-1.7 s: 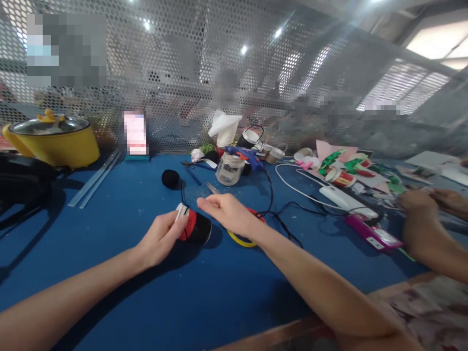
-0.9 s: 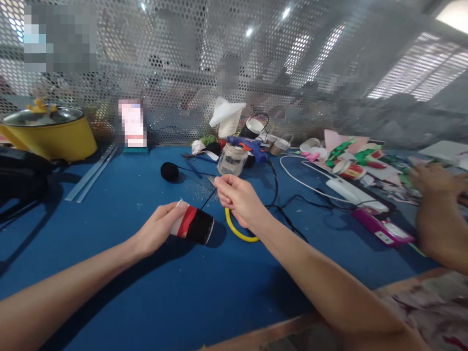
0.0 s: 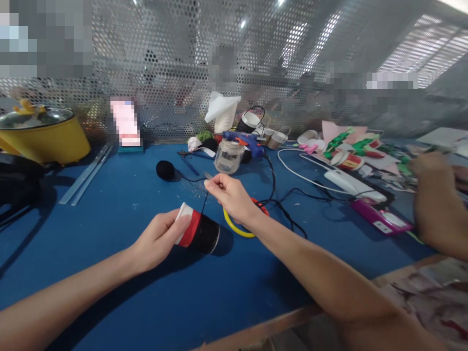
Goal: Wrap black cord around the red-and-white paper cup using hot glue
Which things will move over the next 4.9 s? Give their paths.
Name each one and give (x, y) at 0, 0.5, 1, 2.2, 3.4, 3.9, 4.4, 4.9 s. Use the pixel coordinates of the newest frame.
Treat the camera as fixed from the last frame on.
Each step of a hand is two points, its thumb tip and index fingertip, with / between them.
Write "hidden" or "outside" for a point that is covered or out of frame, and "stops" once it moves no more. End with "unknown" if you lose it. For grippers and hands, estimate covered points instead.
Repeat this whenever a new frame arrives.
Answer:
red-and-white paper cup wrapped in black cord: (197, 230) (197, 230) (197, 229) (197, 229) (180, 205) (184, 207) (180, 213) (179, 212)
black cord: (205, 198) (201, 201) (189, 194) (205, 196) (172, 185) stops
left hand: (190, 216)/(186, 235) (188, 218)/(184, 237) (187, 218)/(182, 238) (187, 221)/(185, 240) (169, 187)/(174, 200) (174, 192)/(181, 207) (181, 193)/(180, 208) (177, 195)/(182, 207)
right hand: (206, 182)/(211, 190) (199, 191)/(203, 199) (192, 201)/(199, 208) (203, 186)/(209, 194) (208, 178)/(202, 193) (192, 214)/(193, 203) (187, 232)/(189, 202) (189, 226)/(193, 194)

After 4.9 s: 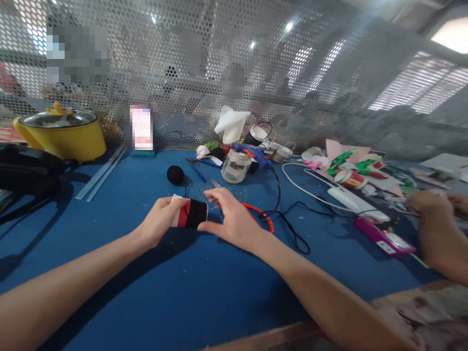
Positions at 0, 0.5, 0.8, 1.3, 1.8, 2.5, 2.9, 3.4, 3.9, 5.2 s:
blue hot glue gun: (252, 153) (254, 153) (256, 144) (241, 189) (231, 215) (229, 221) (230, 224) (232, 218) (232, 220) (231, 227)
left hand: (188, 198)/(192, 210) (189, 203)/(184, 218) (189, 203)/(182, 219) (185, 200)/(179, 215) (187, 200)/(186, 214) (187, 199)/(186, 214) (188, 198)/(186, 215) stops
right hand: (199, 228)/(204, 197) (259, 146)/(261, 162) (252, 151)/(253, 158) (236, 202)/(234, 212) (224, 225)/(225, 224) (224, 234)/(226, 230) (224, 236)/(226, 232) (227, 228)/(226, 226) (226, 231)/(229, 229) (225, 238)/(227, 235)

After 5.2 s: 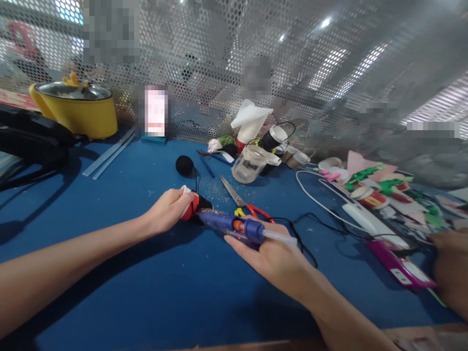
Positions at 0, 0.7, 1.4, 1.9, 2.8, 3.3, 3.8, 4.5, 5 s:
red-and-white paper cup wrapped in black cord: (195, 207) (196, 208) (197, 208) (194, 208) (196, 208) (195, 208) (196, 207) (207, 218) (205, 218)
blue hot glue gun: (237, 226) (240, 211) (239, 206) (239, 218) (264, 175) (267, 151) (276, 150) stops
black cord: (196, 181) (196, 181) (196, 181) (196, 181) (196, 181) (196, 181) (196, 181) (200, 185) (211, 180)
left hand: (194, 191)/(188, 209) (194, 192)/(187, 209) (194, 193)/(184, 212) (193, 192)/(187, 210) (192, 193)/(183, 211) (192, 192)/(182, 208) (192, 192)/(181, 207) (203, 214)/(194, 232) (201, 199)/(193, 219)
right hand: (229, 237)/(232, 234) (232, 221)/(230, 214) (231, 217)/(228, 208) (230, 228)/(233, 228) (258, 179)/(257, 193) (266, 144)/(263, 153) (290, 139)/(297, 143) (201, 195)/(201, 192) (211, 187)/(213, 191)

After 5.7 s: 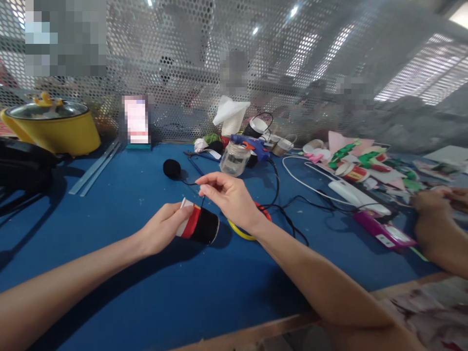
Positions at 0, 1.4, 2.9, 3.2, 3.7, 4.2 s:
red-and-white paper cup wrapped in black cord: (199, 223) (199, 222) (182, 206) (183, 205) (186, 209) (186, 210)
blue hot glue gun: (252, 145) (252, 145) (252, 145) (252, 145) (251, 146) (261, 124)
black cord: (203, 197) (189, 191) (178, 185) stops
left hand: (195, 205)/(190, 223) (195, 209)/(192, 227) (188, 190)/(186, 199) (183, 190)/(186, 199) (182, 198)/(181, 209) (183, 195)/(179, 210)
right hand: (205, 187)/(198, 183) (197, 196)/(192, 193) (188, 225)/(191, 192) (195, 204)/(199, 186) (256, 137)/(259, 152) (254, 141)/(253, 143)

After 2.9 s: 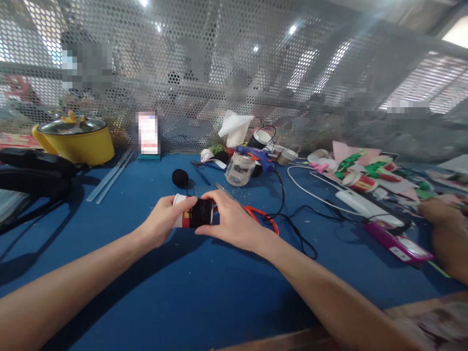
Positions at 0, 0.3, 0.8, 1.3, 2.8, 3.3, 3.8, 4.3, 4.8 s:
blue hot glue gun: (257, 157) (257, 157) (258, 156) (266, 137) (230, 224) (232, 225) (231, 229) (228, 239) (230, 237)
left hand: (199, 198)/(196, 206) (194, 198)/(196, 206) (193, 205)/(191, 216) (193, 203)/(189, 217) (192, 203)/(196, 212) stops
right hand: (198, 231)/(201, 200) (205, 211)/(209, 194) (262, 147)/(265, 162) (260, 152)/(259, 154) (228, 234)/(230, 235) (228, 235)/(231, 235) (228, 237)/(231, 238) (229, 246)/(231, 249) (228, 244)/(231, 247)

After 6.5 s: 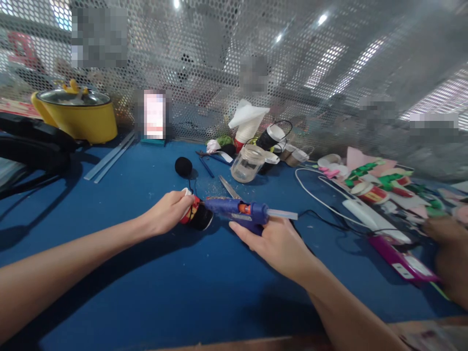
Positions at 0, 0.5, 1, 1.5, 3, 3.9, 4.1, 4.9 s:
red-and-white paper cup wrapped in black cord: (197, 214) (194, 210) (194, 210) (197, 213) (196, 204) (207, 220) stops
blue hot glue gun: (241, 212) (236, 223) (237, 218) (237, 204) (264, 150) (270, 147) stops
black cord: (190, 183) (190, 183) (190, 183) (190, 183) (190, 183) (195, 180) (204, 191) (215, 190)
left hand: (195, 195)/(195, 212) (195, 192)/(192, 210) (194, 192)/(192, 209) (194, 194)/(188, 212) (192, 185)/(186, 203) (206, 213)/(198, 228) (203, 201)/(198, 217) (203, 199)/(199, 215)
right hand: (235, 224)/(233, 221) (232, 233)/(233, 235) (232, 230)/(232, 230) (233, 217)/(230, 220) (258, 141)/(257, 153) (197, 187)/(188, 188) (206, 179)/(202, 182) (218, 170)/(219, 178)

